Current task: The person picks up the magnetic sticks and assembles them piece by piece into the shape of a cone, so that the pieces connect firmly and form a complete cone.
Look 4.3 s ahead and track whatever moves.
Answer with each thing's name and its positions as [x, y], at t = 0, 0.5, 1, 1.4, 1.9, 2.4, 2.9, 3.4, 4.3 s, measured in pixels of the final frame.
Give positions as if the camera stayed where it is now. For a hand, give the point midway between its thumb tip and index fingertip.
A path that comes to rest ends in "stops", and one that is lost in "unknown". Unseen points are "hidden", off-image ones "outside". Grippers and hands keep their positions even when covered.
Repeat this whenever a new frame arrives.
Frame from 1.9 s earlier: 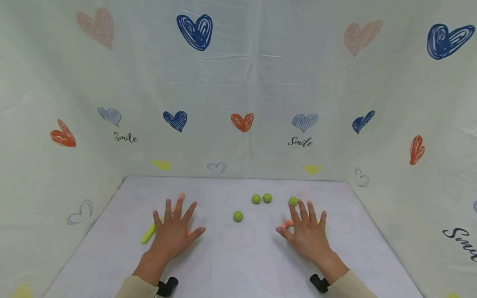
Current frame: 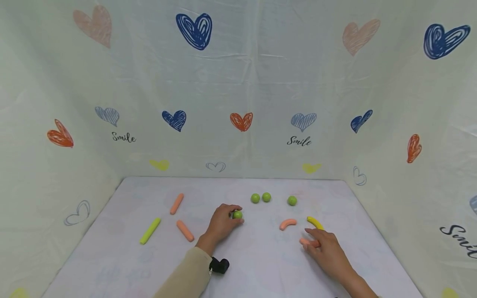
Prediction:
green magnetic ball: [238, 215] [233, 220] [228, 226] stops
curved pink magnetic stick: [308, 243] [303, 241] [298, 242] [299, 240] [298, 240] [296, 240] [295, 238] stops
left hand: [240, 217] [233, 223] [228, 228] stops
right hand: [304, 241] [302, 246] [299, 243] [293, 241] stops

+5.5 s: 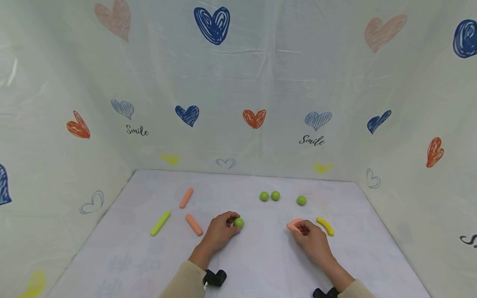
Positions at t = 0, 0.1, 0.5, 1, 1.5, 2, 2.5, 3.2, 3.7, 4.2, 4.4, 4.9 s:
green magnetic ball: [238, 223] [239, 223] [240, 223] [242, 225] [244, 225] [243, 224] [245, 223] [249, 227] [251, 228] stops
curved pink magnetic stick: [294, 228] [290, 227] [272, 222] [257, 222] [256, 225] [255, 226] [255, 232] [244, 244] [247, 239] [240, 234] stops
left hand: [238, 226] [238, 226] [239, 227] [242, 228] [243, 227] [242, 226] [241, 225] [246, 232] [246, 240] [242, 237] stops
right hand: [291, 229] [287, 229] [269, 225] [253, 225] [253, 227] [253, 228] [252, 233] [250, 240] [253, 237] [261, 236] [273, 231] [318, 217]

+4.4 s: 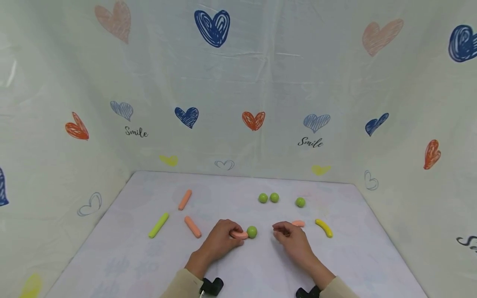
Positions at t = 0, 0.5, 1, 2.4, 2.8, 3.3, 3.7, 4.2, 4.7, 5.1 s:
curved yellow magnetic stick: [325, 227] [324, 226] [323, 226] [320, 227] [322, 226] [321, 221] [294, 219] [269, 226] [264, 227] [264, 227]
right hand: [272, 232] [317, 218] [327, 229] [316, 230] [318, 229] [317, 223] [290, 221] [265, 229] [260, 229] [260, 229]

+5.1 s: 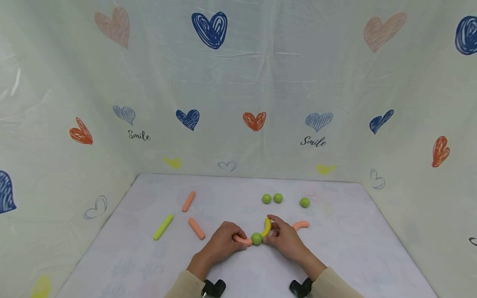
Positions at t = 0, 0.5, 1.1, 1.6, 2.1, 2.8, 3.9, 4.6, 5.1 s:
green magnetic ball: [256, 238] [258, 240] [263, 239] [264, 238] stops
curved pink magnetic stick: [243, 241] [244, 243] [251, 245] [253, 246] [255, 247] [258, 251] stops
left hand: [245, 246] [247, 247] [252, 251] [255, 252] [255, 252] [255, 247] [255, 199] [266, 199] [264, 202]
right hand: [264, 230] [265, 232] [268, 232] [261, 241] stops

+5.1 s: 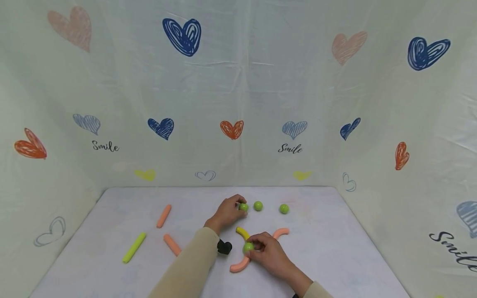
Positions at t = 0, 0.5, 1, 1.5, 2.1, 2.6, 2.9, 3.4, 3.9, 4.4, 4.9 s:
green magnetic ball: [244, 208] [239, 209] [233, 209] [225, 215] [227, 226] [229, 227] stops
left hand: [244, 210] [240, 212] [233, 212] [225, 217] [225, 229] stops

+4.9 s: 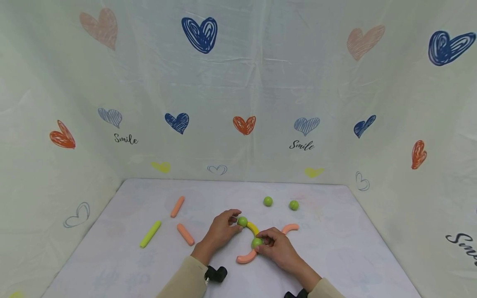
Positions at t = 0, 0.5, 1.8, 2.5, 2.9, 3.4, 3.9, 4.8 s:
green magnetic ball: [256, 243] [256, 245] [246, 247] [245, 246] [244, 247] [235, 241] stops
curved pink magnetic stick: [247, 258] [244, 256] [232, 247] [233, 246] [233, 246] [228, 226] [229, 224] [231, 224]
curved yellow magnetic stick: [254, 228] [255, 228] [256, 238] [256, 240] [256, 243] [249, 248] stops
green magnetic ball: [242, 222] [246, 221] [254, 223] [255, 224] [257, 226] [261, 237] stops
left hand: [239, 223] [243, 244] [234, 253] [241, 252] [241, 251] [234, 245] stops
right hand: [253, 245] [252, 246] [257, 234] [254, 223] [254, 229] [259, 242] [256, 245] [255, 246]

